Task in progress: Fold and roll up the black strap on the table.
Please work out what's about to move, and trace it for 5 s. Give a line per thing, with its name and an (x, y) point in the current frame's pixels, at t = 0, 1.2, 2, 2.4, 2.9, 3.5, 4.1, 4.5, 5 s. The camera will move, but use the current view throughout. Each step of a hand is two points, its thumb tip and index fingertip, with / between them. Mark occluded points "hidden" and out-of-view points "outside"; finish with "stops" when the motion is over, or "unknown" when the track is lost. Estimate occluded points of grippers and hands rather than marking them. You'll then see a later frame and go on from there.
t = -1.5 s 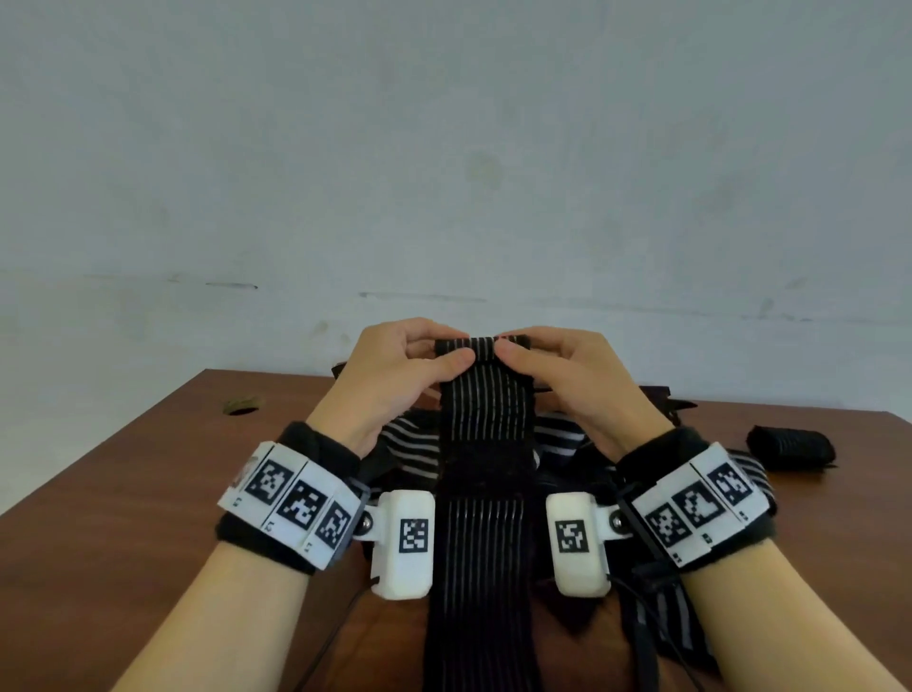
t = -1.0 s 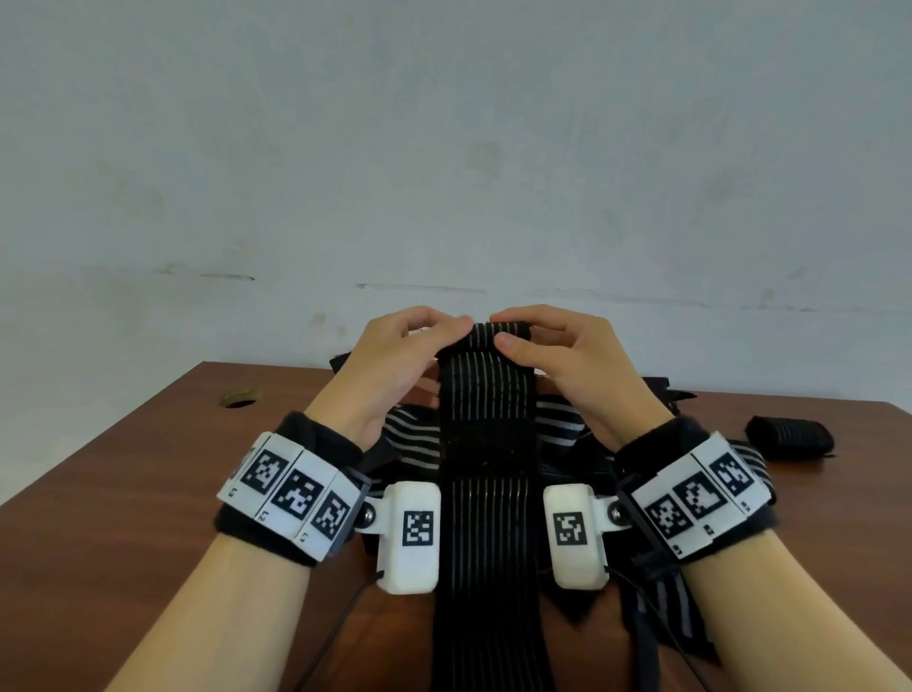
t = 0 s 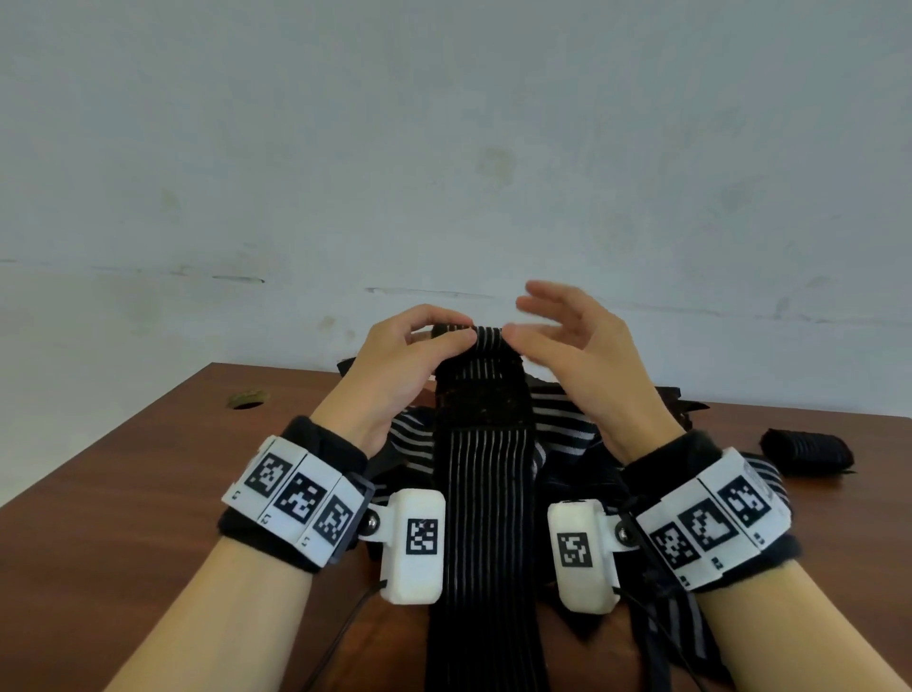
black strap with thin white stripes: (484, 471) (488, 447) (492, 433) (483, 419) (491, 407) (491, 389) (487, 367) (478, 361) (495, 341)
left hand: (471, 329)/(476, 324) (468, 332)/(459, 308) (487, 312)/(500, 338) (473, 324)/(477, 317) (478, 304)/(496, 330) (484, 308)/(497, 332) (477, 340)/(485, 303) (468, 316)/(478, 329) (478, 312)/(488, 335)
right hand: (510, 320)/(521, 280) (513, 317)/(491, 323) (512, 360)/(503, 320) (508, 329)/(493, 313) (513, 361)/(508, 317) (512, 348)/(504, 310) (514, 315)/(499, 314) (507, 361)/(494, 305) (512, 347)/(506, 312)

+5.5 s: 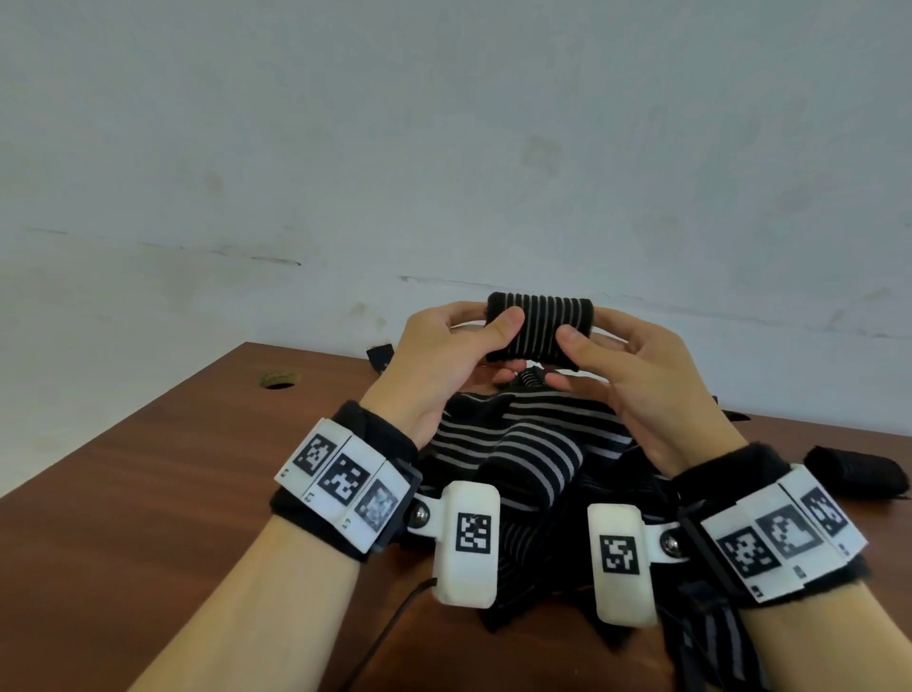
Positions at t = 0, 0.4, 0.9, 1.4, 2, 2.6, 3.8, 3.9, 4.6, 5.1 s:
black strap with thin white stripes: (539, 328) (555, 325) (728, 315) outside outside outside outside stops
black strap with thin white stripes: hidden hidden hidden hidden hidden hidden hidden hidden (733, 263) (623, 362)
left hand: (520, 309)/(510, 313) (518, 307)/(510, 303) (653, 299)/(638, 306) outside/(882, 446) (840, 465)/(850, 459) (903, 437)/(882, 453) (644, 444)/(671, 435) (645, 457)/(680, 444) (594, 506)/(583, 443) (594, 243)/(607, 257)
right hand: (563, 329)/(555, 313) (579, 313)/(567, 311) (738, 309)/(733, 297) outside outside outside (668, 434)/(682, 451) (680, 445)/(678, 448) (801, 210)/(783, 226) (644, 306)/(638, 307)

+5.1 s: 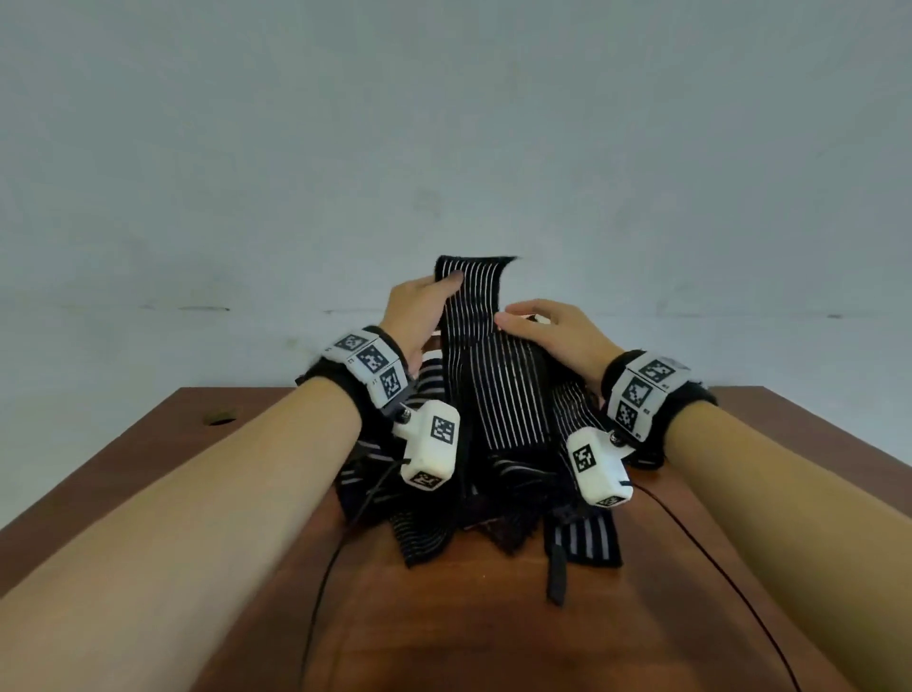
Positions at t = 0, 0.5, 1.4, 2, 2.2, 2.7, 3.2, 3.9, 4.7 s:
black strap with thin white stripes: (492, 357) (488, 327) (488, 376) (502, 381) (505, 381) (505, 396) (513, 389) (474, 367) (476, 403)
left hand: (460, 277)/(471, 286) (477, 399)/(481, 386) (417, 369)/(394, 332) (437, 385)/(427, 346) (423, 340)/(444, 344) (473, 390)/(460, 366) (486, 455)/(473, 403) (475, 337)/(484, 315) (459, 349)/(448, 364)
right hand: (495, 317)/(498, 317) (509, 245)/(499, 256) (488, 333)/(487, 360) (497, 355)/(484, 343) (506, 342)/(492, 326) (551, 351)/(551, 337) (539, 360)/(546, 334) (451, 402)/(455, 340) (478, 341)/(468, 341)

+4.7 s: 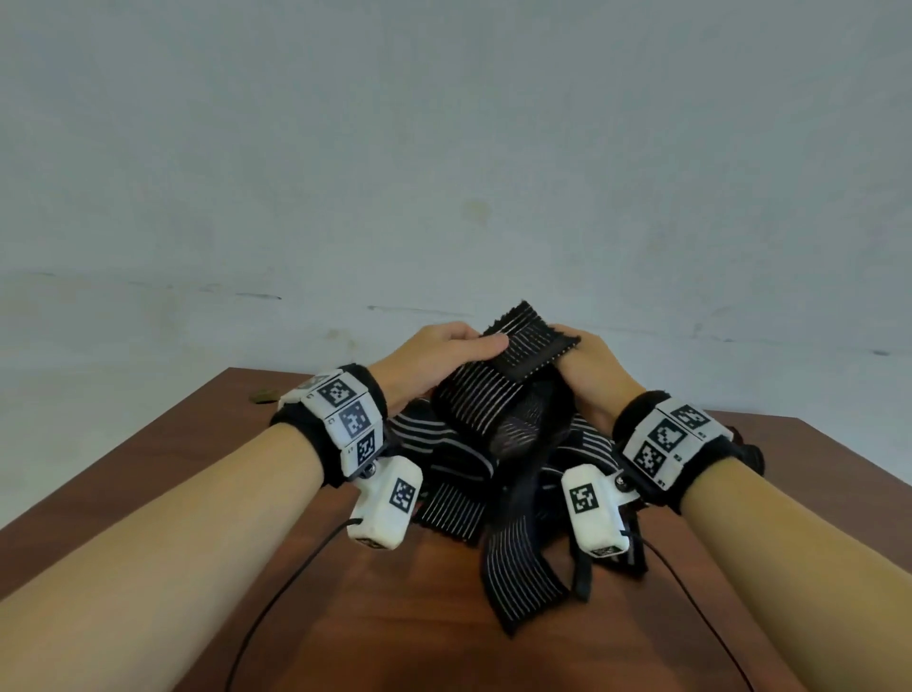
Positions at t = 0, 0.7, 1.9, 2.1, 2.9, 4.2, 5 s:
black strap with thin white stripes: (516, 399) (545, 442) (555, 465) (557, 464) (553, 444) (500, 409) (505, 385)
left hand: (507, 346)/(493, 361) (435, 406)/(446, 380) (533, 529)/(531, 482) (510, 573)/(525, 491) (467, 340)/(467, 358) (486, 340)/(500, 337) (500, 307)/(501, 298)
right hand: (522, 342)/(512, 341) (561, 357)/(560, 379) (565, 406)/(568, 379) (555, 364)/(558, 376) (566, 373)/(564, 375) (511, 332)/(523, 335) (502, 264)/(478, 291)

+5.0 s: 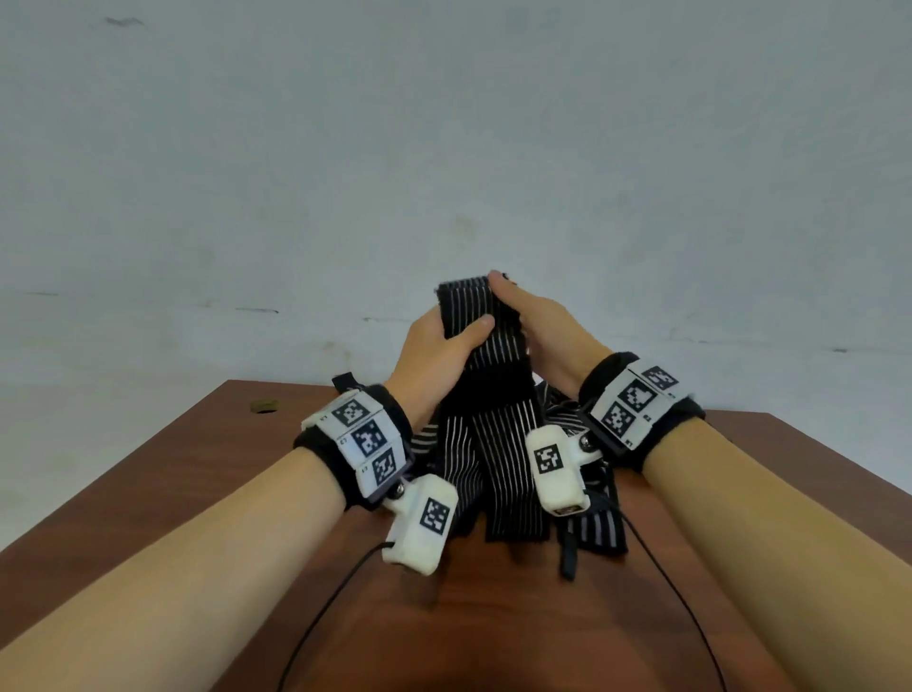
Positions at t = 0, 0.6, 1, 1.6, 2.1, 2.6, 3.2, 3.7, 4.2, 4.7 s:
black strap with thin white stripes: (493, 385) (453, 397) (509, 399) (476, 435) (473, 440) (477, 450) (475, 444) (472, 434) stops
left hand: (487, 315)/(487, 307) (399, 267)/(399, 269) (509, 348)/(529, 352) (462, 340)/(467, 337) (451, 332)/(460, 349) (462, 360)/(460, 368) (451, 326)/(459, 357) (458, 341)/(460, 347) (461, 344)/(464, 358) (455, 324)/(464, 347)
right hand: (487, 277)/(467, 301) (474, 455)/(466, 454) (527, 305)/(510, 305) (478, 343)/(464, 344) (486, 354)/(477, 348) (482, 373)/(471, 357) (481, 359)/(475, 347) (480, 349)/(469, 351) (481, 365)/(475, 344) (483, 355)/(476, 337)

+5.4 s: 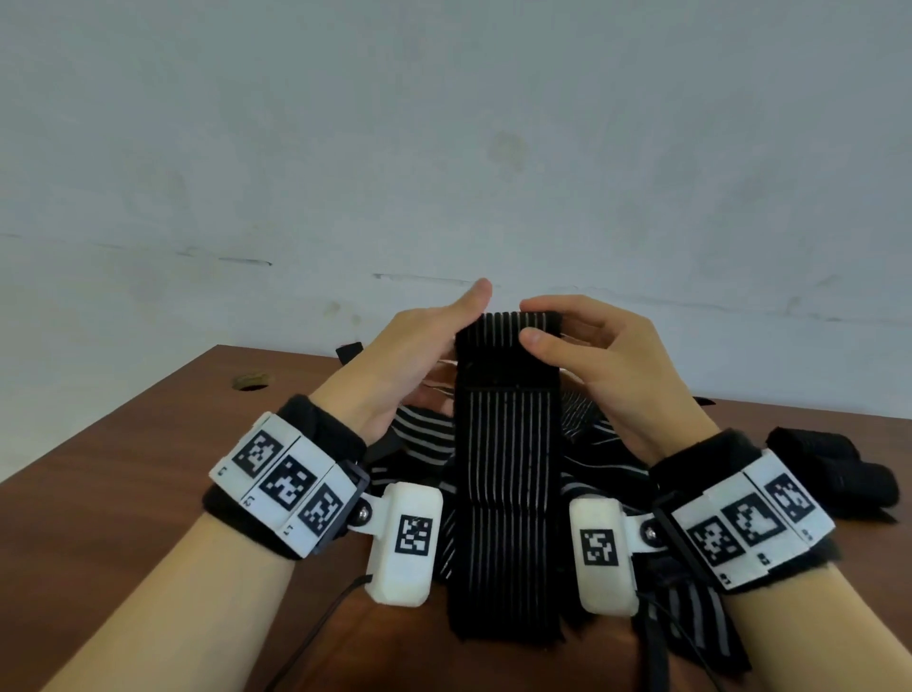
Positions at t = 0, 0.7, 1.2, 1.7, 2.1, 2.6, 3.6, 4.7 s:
black strap with thin white stripes: (509, 449) (498, 424) (507, 412) (519, 396) (505, 391) (514, 372) (512, 329) (911, 450)
left hand: (495, 287)/(509, 337) (498, 304)/(502, 328) (491, 278)/(510, 333) (511, 325)/(506, 319) (500, 312)/(510, 330) (501, 339)/(506, 311) (500, 333)/(506, 326) (888, 424)/(889, 444)
right hand: (527, 334)/(522, 307) (516, 354)/(514, 307) (524, 345)/(518, 305) (536, 316)/(524, 314) (516, 352)/(519, 302) (529, 325)/(510, 336) (533, 325)/(522, 330) outside

